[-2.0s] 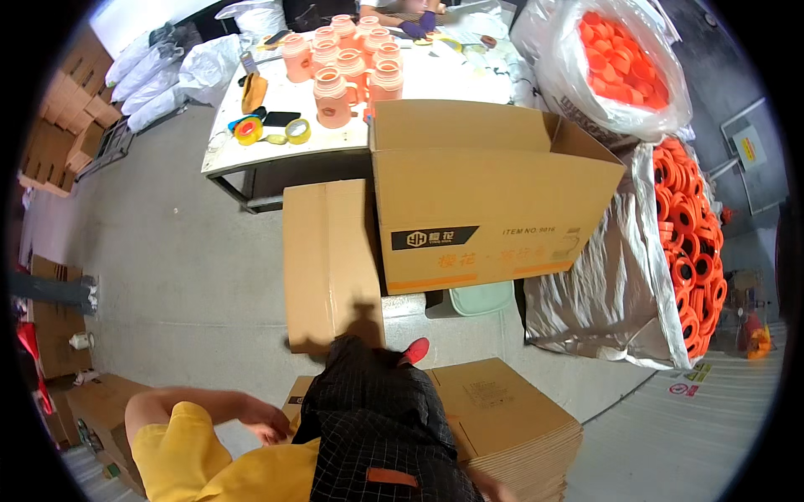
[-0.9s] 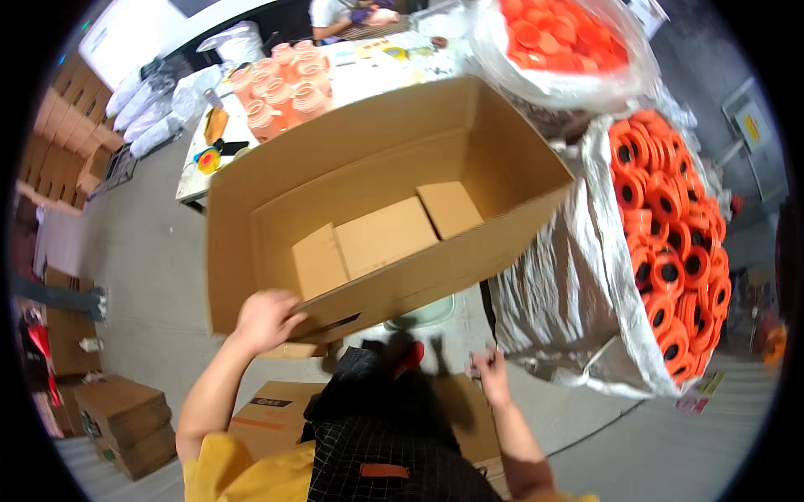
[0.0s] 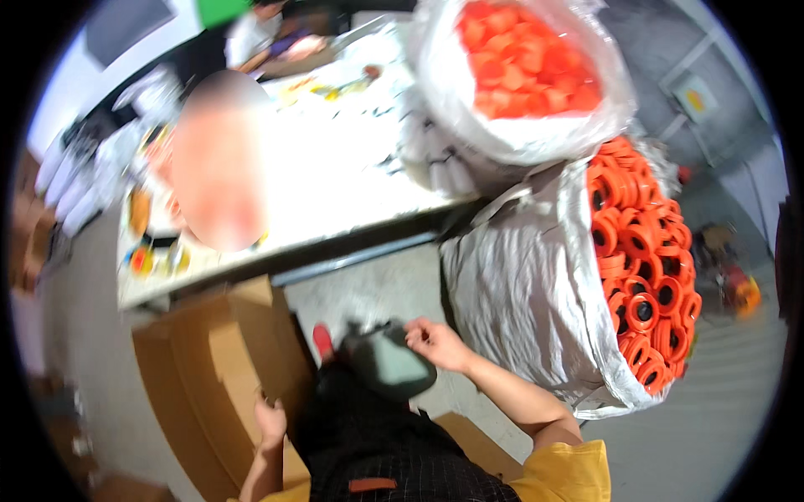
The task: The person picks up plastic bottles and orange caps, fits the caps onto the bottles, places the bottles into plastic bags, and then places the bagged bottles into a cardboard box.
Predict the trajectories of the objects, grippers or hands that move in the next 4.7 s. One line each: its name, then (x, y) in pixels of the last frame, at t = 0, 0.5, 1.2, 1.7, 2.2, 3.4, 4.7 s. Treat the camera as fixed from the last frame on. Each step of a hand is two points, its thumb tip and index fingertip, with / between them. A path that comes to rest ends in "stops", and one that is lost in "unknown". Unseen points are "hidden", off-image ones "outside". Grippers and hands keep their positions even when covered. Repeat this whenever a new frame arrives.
large open cardboard box: (226, 376) (179, 333) (240, 339) (235, 368) (263, 303) (273, 275) (273, 275)
left hand: (280, 402)/(271, 386) (218, 353)/(213, 341) (305, 360)/(291, 352) (258, 364)/(247, 360) (309, 312)/(303, 305) (487, 144)/(496, 124) (380, 217)/(371, 194)
right hand: (413, 344)/(410, 333) (464, 366)/(466, 359) (423, 300)/(416, 283) (452, 321)/(453, 310) (444, 313)/(444, 304) (525, 128)/(533, 114) (477, 119)/(487, 101)

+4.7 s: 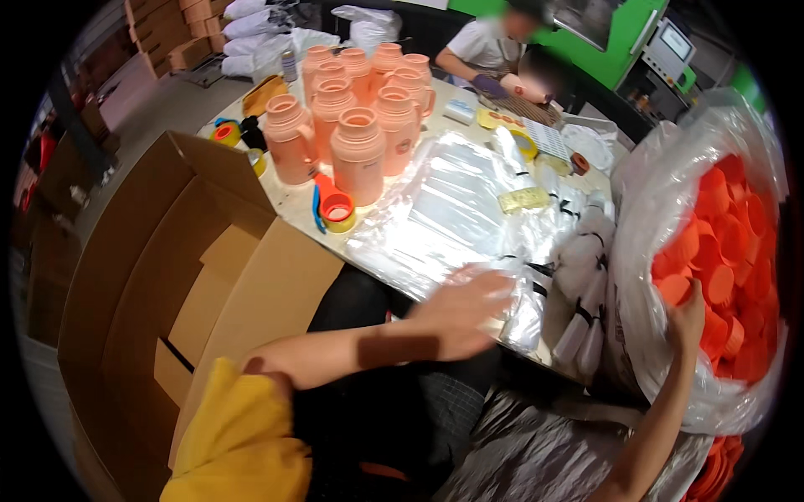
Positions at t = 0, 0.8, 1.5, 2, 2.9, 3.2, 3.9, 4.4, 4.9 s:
pink plastic bottle: (358, 157) (358, 157) (404, 393) (385, 358) (431, 424) (412, 392) (394, 392) (405, 409) (408, 408)
orange cup-shaped cap: (676, 290) (467, 407) (470, 384) (502, 403) (371, 412) (335, 410) hidden hidden hidden
orange ring base with black centre: hidden hidden hidden hidden hidden hidden (473, 412) (455, 392) (455, 397)
left hand: (483, 332)/(500, 294) (314, 238)/(295, 201) (390, 409)/(396, 383) (332, 313)/(343, 314) (417, 447)/(454, 425) (390, 388)/(398, 368) (355, 384)/(366, 376) (381, 394)/(394, 382) (391, 434)/(403, 401)
right hand: (669, 292)/(689, 277) (459, 410)/(480, 388) (497, 374)/(480, 355) (518, 413)/(528, 385) unknown

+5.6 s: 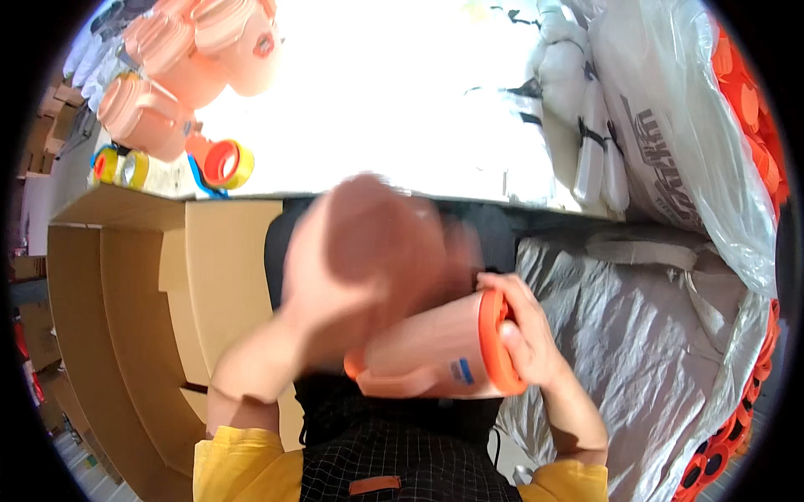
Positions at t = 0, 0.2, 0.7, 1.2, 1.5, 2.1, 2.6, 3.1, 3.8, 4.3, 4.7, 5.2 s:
pink plastic bottle: (427, 351) (424, 352) (427, 351) (427, 351) (427, 351) (233, 331) (259, 459) hidden hidden hidden hidden hidden
pink plastic bottle: (239, 44) (239, 44) (239, 44) (239, 44) (239, 44) (239, 44) (239, 44) (217, 50) (383, 260) (380, 274) (381, 273) (407, 294)
orange cup-shaped cap: (354, 365) (347, 362) (348, 358) (348, 358) (348, 358) (305, 416) (275, 484) hidden hidden hidden hidden hidden
orange cup-shaped cap: hidden hidden hidden hidden hidden hidden hidden hidden hidden (498, 319) (401, 359) hidden
orange ring base with black centre: (502, 341) (507, 336) (518, 343) (518, 343) (518, 343) (168, 277) hidden hidden hidden hidden hidden hidden
clear plastic bag: hidden (390, 128) (406, 106) (514, 207) (477, 242) (236, 300) (260, 458) hidden hidden hidden hidden hidden
left hand: (431, 244)/(427, 223) (398, 119)/(393, 119) (404, 82)/(405, 93) (485, 241)/(486, 245) (420, 235)/(426, 226) (221, 400)/(201, 375) (258, 444)/(253, 436) (200, 333)/(179, 304) (304, 277)/(321, 262) (310, 267)/(335, 257) (316, 196)/(334, 217) (418, 347)/(372, 290)
right hand: (496, 327)/(487, 279) (484, 331)/(477, 284) (471, 269)/(471, 256) (517, 236)/(516, 223) (552, 259)/(556, 257) (346, 419)/(313, 379) (323, 312)/(315, 288) (180, 47)/(191, 27) unknown

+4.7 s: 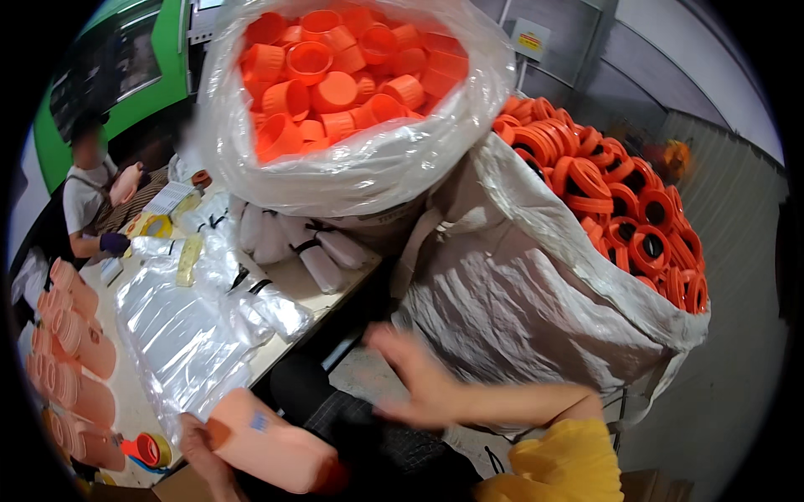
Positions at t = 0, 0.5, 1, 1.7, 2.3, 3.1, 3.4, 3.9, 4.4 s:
pink plastic bottle: (270, 442) (293, 441) (287, 430) (330, 463) (336, 457) (327, 457) (332, 456) (323, 457) (323, 457)
orange cup-shaped cap: (332, 477) hidden hidden outside outside (300, 498) (300, 493) (307, 501) outside
orange ring base with black centre: hidden (581, 179) (612, 139) (304, 414) (327, 417) (332, 408) (341, 407) (325, 409) (325, 409)
clear plastic bag: hidden hidden hidden hidden hidden hidden (203, 354) (235, 343) (278, 385)
left hand: (193, 424)/(211, 429) (312, 459)/(256, 450) (320, 452)/(257, 442) (294, 463)/(289, 450) (316, 470)/(306, 453) (229, 385)/(225, 384) (215, 352)/(214, 356) (246, 356)/(256, 367) (257, 415)/(251, 410)
right hand: (390, 390)/(380, 338) (538, 173)/(552, 177) (586, 141)/(603, 141) (337, 438)/(303, 412) (347, 438)/(324, 413) (314, 406)/(296, 389) (314, 398)/(305, 395) (282, 375)/(277, 359) (347, 356)/(347, 354)

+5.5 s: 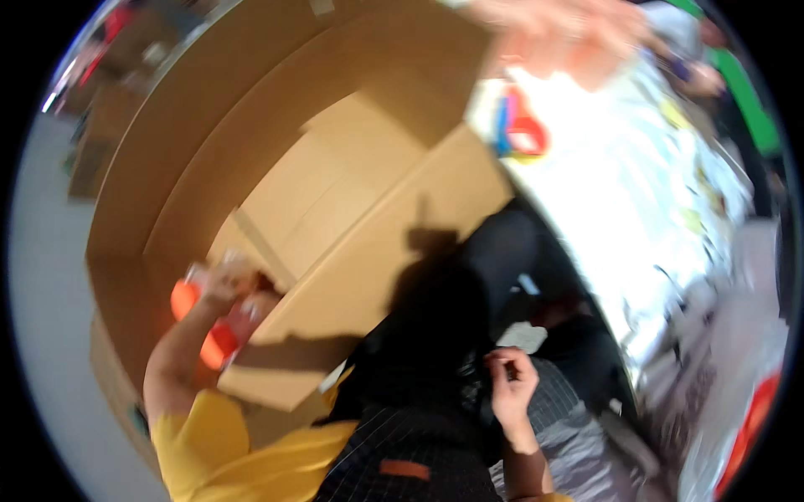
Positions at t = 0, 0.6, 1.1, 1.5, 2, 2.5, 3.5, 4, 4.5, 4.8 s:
pink plastic bottle: hidden (486, 11) (557, 333) (480, 345) (567, 295) (570, 317) (538, 396) (528, 397) (517, 408) (526, 398)
orange cup-shaped cap: hidden hidden hidden hidden (729, 448) (620, 415) (498, 404) (503, 400) (502, 373) (513, 373)
orange ring base with black centre: hidden hidden hidden hidden hidden hidden hidden (584, 418) (571, 439) (581, 417)
left hand: (222, 304)/(231, 292) (516, 30)/(491, 22) (531, 349)/(582, 327) (485, 297)/(488, 287) (530, 242)/(541, 242) (539, 238)/(541, 238) (549, 379)/(554, 367) (533, 377)/(545, 362) (510, 412)/(522, 395) (519, 400)/(527, 384)
right hand: (494, 359)/(494, 358) (549, 365)/(550, 363) (580, 345)/(551, 317) (733, 406)/(749, 395) (720, 433)/(726, 441) (605, 416)/(623, 389) unknown

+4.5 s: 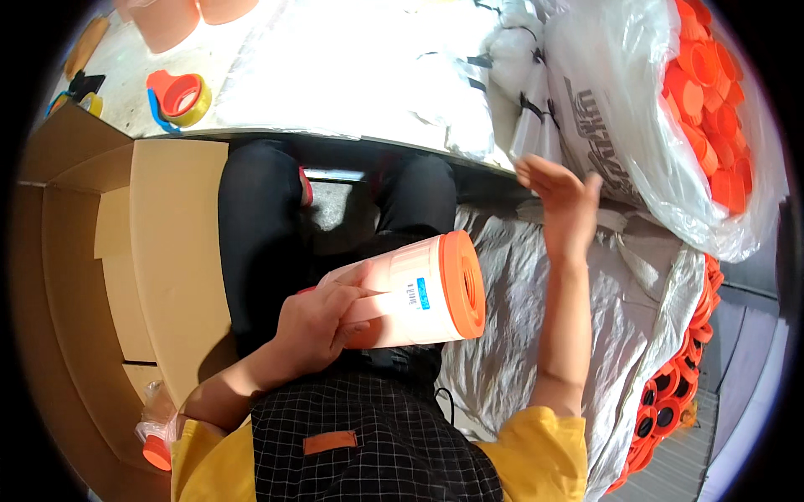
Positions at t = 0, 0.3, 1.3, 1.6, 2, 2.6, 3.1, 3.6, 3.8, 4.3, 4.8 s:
pink plastic bottle: (389, 297) (388, 281) (373, 279) (375, 272) (375, 272) (362, 240) (89, 390) (83, 387) (83, 387) (83, 387) hidden
pink plastic bottle: (227, 9) (227, 9) (227, 9) (227, 9) (227, 9) (227, 9) (227, 9) (227, 9) (227, 9) outside (357, 275)
orange cup-shaped cap: (305, 297) (310, 290) (328, 259) (345, 275) (345, 275) (320, 309) (95, 440) (99, 426) (99, 426) (99, 426) hidden
orange ring base with black centre: (462, 284) (447, 255) (453, 253) (450, 241) (450, 241) (397, 201) (101, 333) hidden hidden hidden hidden
clear plastic bag: hidden hidden (361, 80) (362, 66) (441, 136) (378, 222) (98, 356) (108, 403) (108, 403) (108, 403) hidden
left hand: (366, 316)/(361, 291) (358, 300)/(351, 279) (362, 77)/(356, 78) (361, 53)/(361, 64) (421, 141)/(418, 161) (301, 278)/(299, 242) (100, 388)/(91, 363) (132, 379)/(124, 361) (133, 254)/(126, 226) outside (295, 249)/(293, 249)
right hand: (538, 193)/(473, 197) (524, 183)/(467, 179) (444, 255)/(434, 202) (422, 178)/(415, 181) (433, 178)/(436, 154) (380, 294)/(385, 278) (278, 343)/(255, 326) (324, 314)/(316, 305) (306, 300)/(296, 285) (299, 208)/(291, 191) (402, 274)/(387, 225)

